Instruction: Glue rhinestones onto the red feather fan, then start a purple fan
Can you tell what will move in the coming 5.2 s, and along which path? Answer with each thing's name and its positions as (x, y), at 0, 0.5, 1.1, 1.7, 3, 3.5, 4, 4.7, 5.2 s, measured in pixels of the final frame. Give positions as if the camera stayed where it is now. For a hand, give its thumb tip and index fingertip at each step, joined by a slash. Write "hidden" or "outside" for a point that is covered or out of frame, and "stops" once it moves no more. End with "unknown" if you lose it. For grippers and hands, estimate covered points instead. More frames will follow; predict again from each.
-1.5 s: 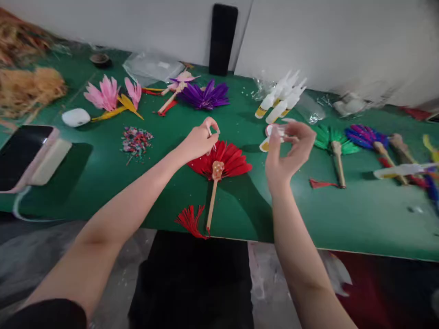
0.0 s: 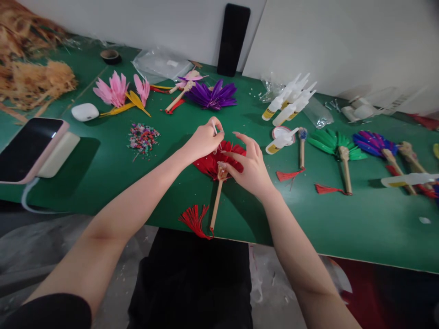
right hand: (222, 163)/(222, 156) (233, 155)/(228, 150) (232, 154)/(226, 151) (233, 154)/(227, 150) (237, 147)/(230, 149) (235, 150)/(230, 149) (225, 152)/(227, 149) stops

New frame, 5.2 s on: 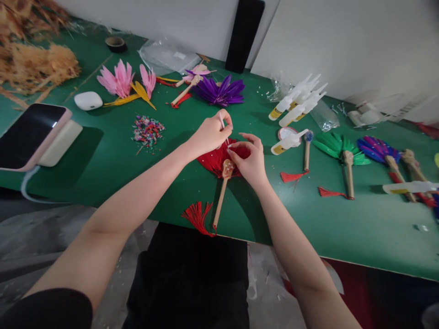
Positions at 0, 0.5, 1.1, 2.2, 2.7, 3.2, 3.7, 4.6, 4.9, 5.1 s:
right hand: (230, 150)/(232, 148) (231, 152)/(231, 148) (231, 152)/(232, 149) (232, 152)/(230, 148) (232, 152)/(230, 148) (233, 152)/(230, 148) (235, 151)/(231, 148) (233, 153)/(232, 151) (234, 152)/(233, 150) (239, 150)/(236, 148)

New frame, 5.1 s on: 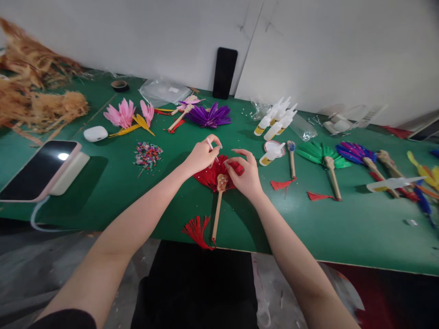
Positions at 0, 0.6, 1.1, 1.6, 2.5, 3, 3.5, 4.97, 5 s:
pink tweezers: (212, 149) (208, 144) (207, 142) (209, 143) (221, 146) (212, 198) outside (220, 267) (220, 264)
left hand: (218, 149)/(221, 148) (215, 142)/(217, 141) (216, 141)/(218, 140) (220, 140)/(222, 139) (236, 141)/(238, 141) (229, 183)/(229, 184) outside/(216, 317) (234, 261)/(244, 254) (232, 256)/(242, 249)
right hand: (229, 165)/(227, 164) (241, 160)/(240, 164) (238, 161)/(234, 163) (246, 158)/(242, 160) (230, 162)/(228, 167) (239, 220)/(241, 232) outside (245, 221)/(245, 200) (244, 220)/(244, 199)

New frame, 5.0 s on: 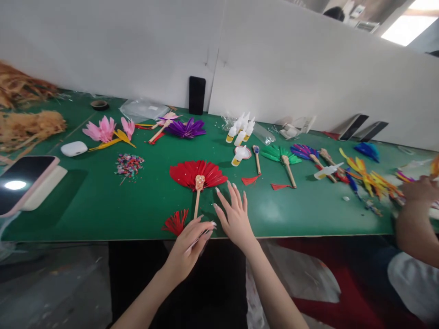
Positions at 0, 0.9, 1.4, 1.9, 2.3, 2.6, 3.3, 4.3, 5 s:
pink tweezers: (198, 240) (172, 229) (158, 232) (168, 233) (166, 235) (164, 237) (151, 235) (144, 235) (182, 225)
left hand: (207, 233)/(214, 226) (171, 219)/(183, 214) (160, 219)/(174, 216) (172, 222)/(185, 218) (171, 225)/(183, 220) (168, 225)/(181, 222) (154, 220)/(169, 218) (148, 219)/(164, 217) (185, 215)/(196, 211)
right hand: (217, 207)/(217, 191) (214, 217)/(206, 201) (207, 222)/(198, 207) (213, 207)/(206, 194) (215, 204)/(210, 191) (218, 214)/(211, 200) (217, 215)/(213, 199) (221, 213)/(218, 197) (221, 222)/(215, 204)

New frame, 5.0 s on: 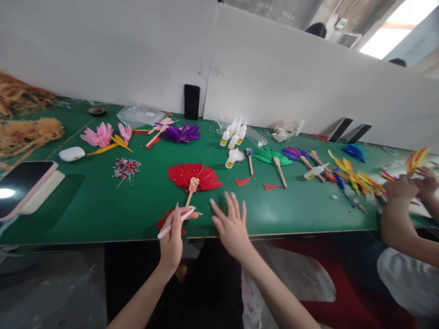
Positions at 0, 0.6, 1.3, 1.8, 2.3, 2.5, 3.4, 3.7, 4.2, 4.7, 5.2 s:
red feather fan with tassel: (193, 185) (194, 183) (194, 183) (194, 183) (194, 183) (194, 183) (194, 183) (194, 181) (162, 162) (146, 166) (128, 161)
pink tweezers: (176, 223) (155, 221) (146, 223) (128, 210) (81, 156) (111, 139) hidden hidden hidden hidden hidden
left hand: (179, 213)/(190, 210) (152, 211)/(168, 204) (142, 211)/(161, 207) (135, 198)/(142, 194) (93, 149)/(97, 148) (114, 129)/(121, 132) (213, 142)/(217, 143) (199, 200)/(201, 183) (167, 185)/(165, 166) (150, 191)/(147, 169) (137, 187)/(128, 164)
right hand: (213, 220)/(208, 203) (219, 210)/(214, 197) (208, 205)/(201, 193) (246, 188)/(244, 185) (234, 172)/(232, 185) (232, 173)/(234, 169) (243, 166)/(240, 173) (245, 167)/(239, 174) (212, 194)/(208, 184) (176, 191)/(186, 172) (208, 175)/(219, 162)

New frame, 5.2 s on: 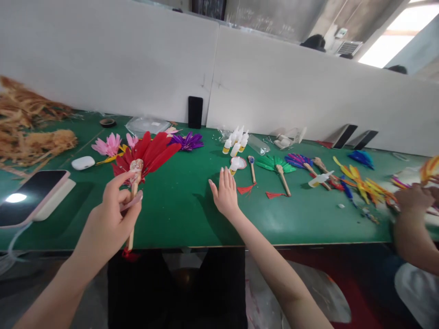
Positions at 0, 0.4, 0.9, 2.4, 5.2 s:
red feather fan with tassel: (136, 170) (140, 170) (145, 172) (107, 171) (117, 179)
left hand: (143, 197)/(136, 175) (147, 198)/(139, 176) (152, 199)/(145, 178) (117, 201)/(100, 177) (124, 207)/(108, 185)
right hand: (210, 183)/(222, 170) (153, 192)/(159, 175) (211, 188)/(227, 180) (153, 183)/(164, 172) (199, 181)/(198, 172)

